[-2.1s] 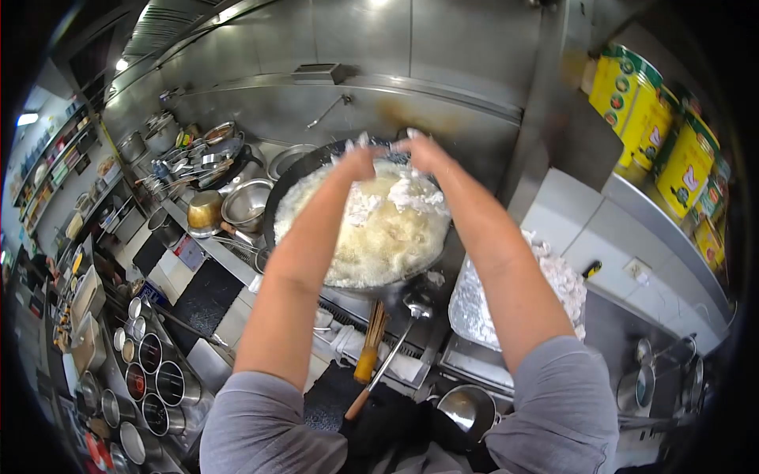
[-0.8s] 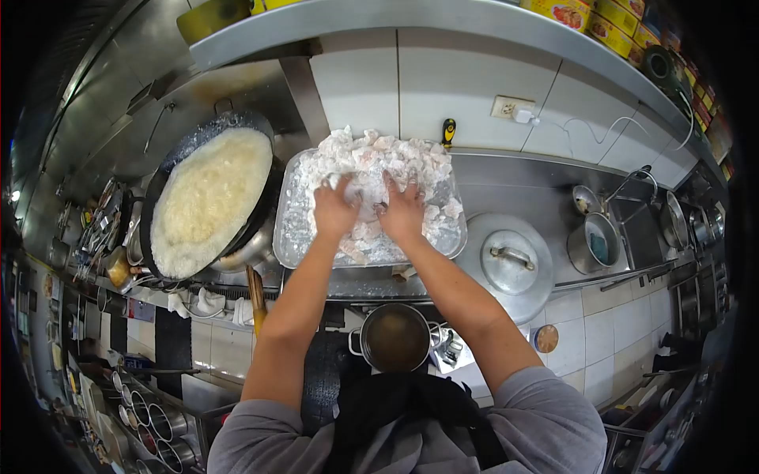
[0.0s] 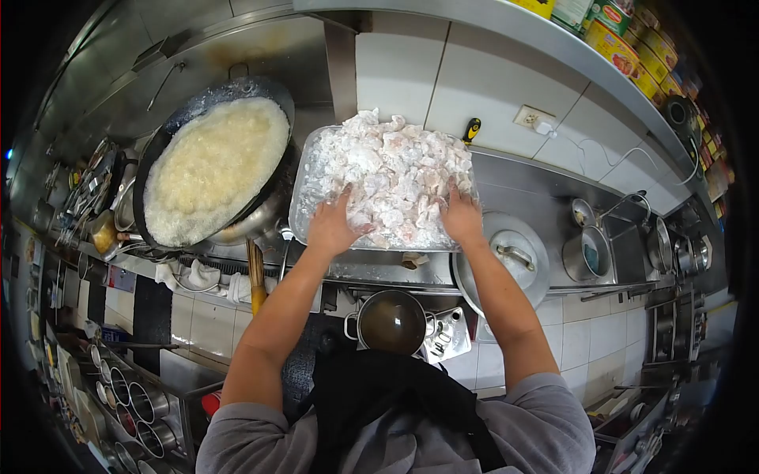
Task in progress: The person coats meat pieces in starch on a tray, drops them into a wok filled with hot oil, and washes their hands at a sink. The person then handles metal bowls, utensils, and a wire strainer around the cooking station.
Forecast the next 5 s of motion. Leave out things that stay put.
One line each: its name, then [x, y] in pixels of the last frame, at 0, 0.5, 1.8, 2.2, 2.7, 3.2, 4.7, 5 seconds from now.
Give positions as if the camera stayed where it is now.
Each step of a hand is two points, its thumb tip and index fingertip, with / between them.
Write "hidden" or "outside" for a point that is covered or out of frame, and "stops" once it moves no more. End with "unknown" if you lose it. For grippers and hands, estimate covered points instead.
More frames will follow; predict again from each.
handful of starch-coated meat pieces: hidden [409, 202] [241, 150] [197, 148] hidden hidden hidden hidden
handful of starch-coated meat pieces: hidden hidden hidden hidden hidden hidden [419, 161] [422, 180]
left hand: [372, 230]/[347, 185] [411, 230]/[394, 177] [257, 154]/[242, 128] [168, 130]/[175, 103] [273, 172]/[268, 153] [354, 179]/[344, 157] [422, 188]/[401, 145] [422, 186]/[414, 158]
right hand: [435, 203]/[451, 179] [400, 202]/[425, 175] [245, 133]/[249, 127] [195, 90]/[177, 87] [450, 172]/[452, 153] [431, 178]/[450, 163] [419, 172]/[425, 138] [416, 186]/[421, 158]

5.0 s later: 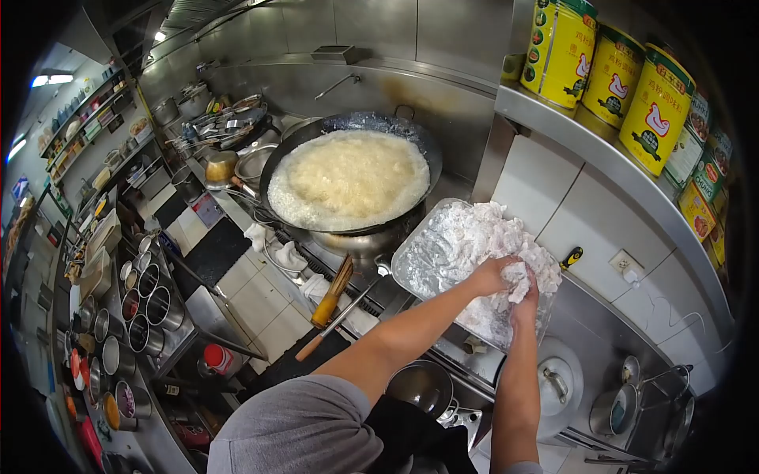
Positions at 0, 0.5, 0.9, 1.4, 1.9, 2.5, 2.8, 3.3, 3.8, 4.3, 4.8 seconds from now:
handful of starch-coated meat pieces: [517, 280] [520, 253] [405, 167] [338, 178] [338, 178] hidden hidden hidden hidden hidden hidden
left hand: [515, 286]/[519, 260] [510, 245]/[511, 233] [396, 157]/[401, 150] [313, 138]/[332, 127] [186, 267]/[187, 245] [286, 304]/[291, 302] [482, 394]/[480, 395] [595, 430]/[585, 436] [651, 423]/[651, 420] [655, 396]/[651, 400] [654, 399]/[649, 400]
right hand: [509, 284]/[524, 262] [534, 254]/[540, 246] [425, 168]/[425, 161] [375, 125]/[361, 119] [539, 272]/[541, 251] [554, 433]/[555, 429] outside unknown

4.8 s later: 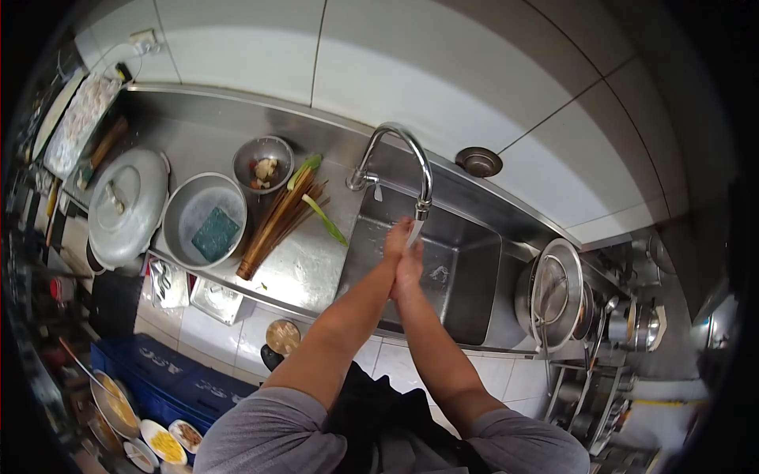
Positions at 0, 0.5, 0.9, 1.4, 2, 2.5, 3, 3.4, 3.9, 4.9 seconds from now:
left hand: [417, 227]/[410, 229] [396, 240]/[417, 241] [319, 277]/[324, 269] [154, 364]/[152, 360] [74, 335]/[80, 344] [31, 307]/[34, 304] [21, 285]/[23, 283] [20, 223]/[22, 220] unknown
right hand: [413, 236]/[406, 236] [406, 217]/[399, 217] [380, 178]/[370, 185] [351, 203]/[349, 210] [105, 284]/[120, 288] [41, 281]/[43, 277] [42, 249]/[47, 246] [37, 218]/[39, 216] unknown

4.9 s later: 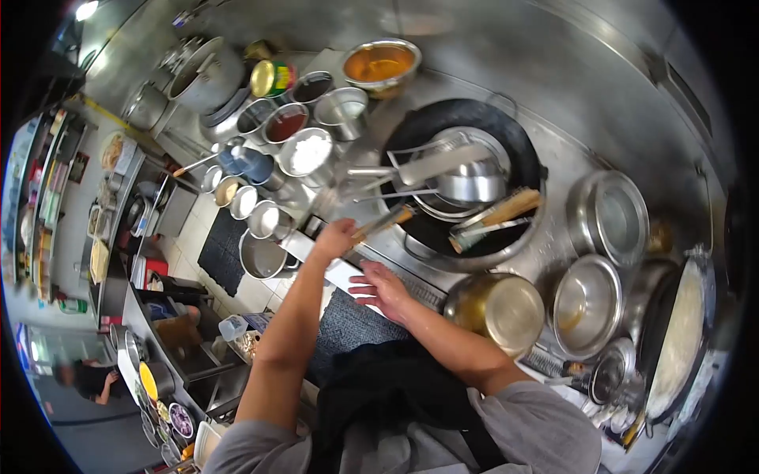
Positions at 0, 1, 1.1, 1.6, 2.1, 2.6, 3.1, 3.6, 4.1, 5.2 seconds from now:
wire spider strainer with wooden handle: [417, 206] [374, 182] [379, 190] [548, 182] [504, 42] [435, 147] [175, 150] [86, 264] [104, 230] [184, 186]
fine mesh skimmer with metal handle: hidden [371, 189] [387, 198] [524, 60] [626, 142] [600, 189] [567, 144] [122, 188] [124, 232] [173, 189]
left hand: [358, 233]/[354, 223] [359, 241]/[364, 236] [363, 244]/[367, 240] [460, 289]/[471, 277] [415, 167]/[423, 125] [351, 214]/[381, 177] [215, 257]/[198, 226] [142, 297]/[142, 292] [139, 246]/[143, 245] [136, 222]/[136, 227]
right hand: [371, 269]/[365, 268] [393, 266]/[395, 258] [408, 268]/[412, 260] [574, 272]/[584, 240] [598, 299]/[596, 279] [554, 321]/[579, 295] [544, 296]/[562, 256] [156, 247]/[159, 243] [139, 244]/[140, 246] [161, 201]/[166, 199]

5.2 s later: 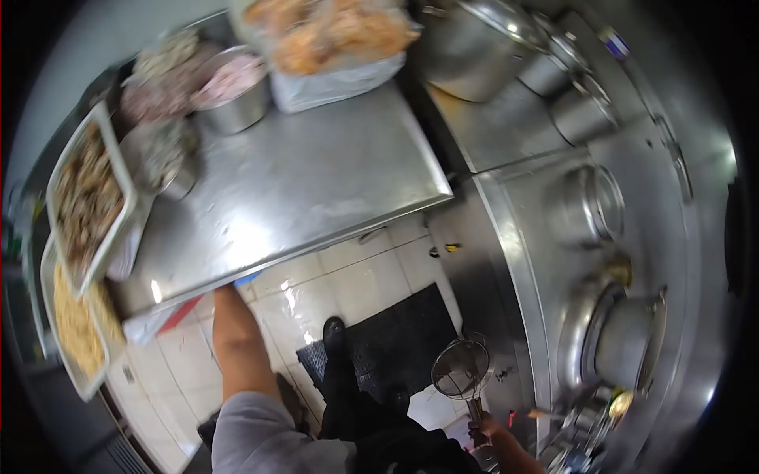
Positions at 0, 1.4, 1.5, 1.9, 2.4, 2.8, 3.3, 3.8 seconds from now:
wire spider strainer with wooden handle: [466, 365] outside outside outside outside hidden hidden hidden
fine mesh skimmer with metal handle: [459, 370] outside outside outside outside outside hidden hidden
large perforated steel colander: hidden [568, 428] [561, 443] outside outside outside outside outside
left hand: [218, 248]/[210, 253] [589, 441]/[594, 433] [589, 453]/[594, 446] outside outside outside outside outside
right hand: [467, 425]/[471, 417] outside outside outside outside outside outside outside

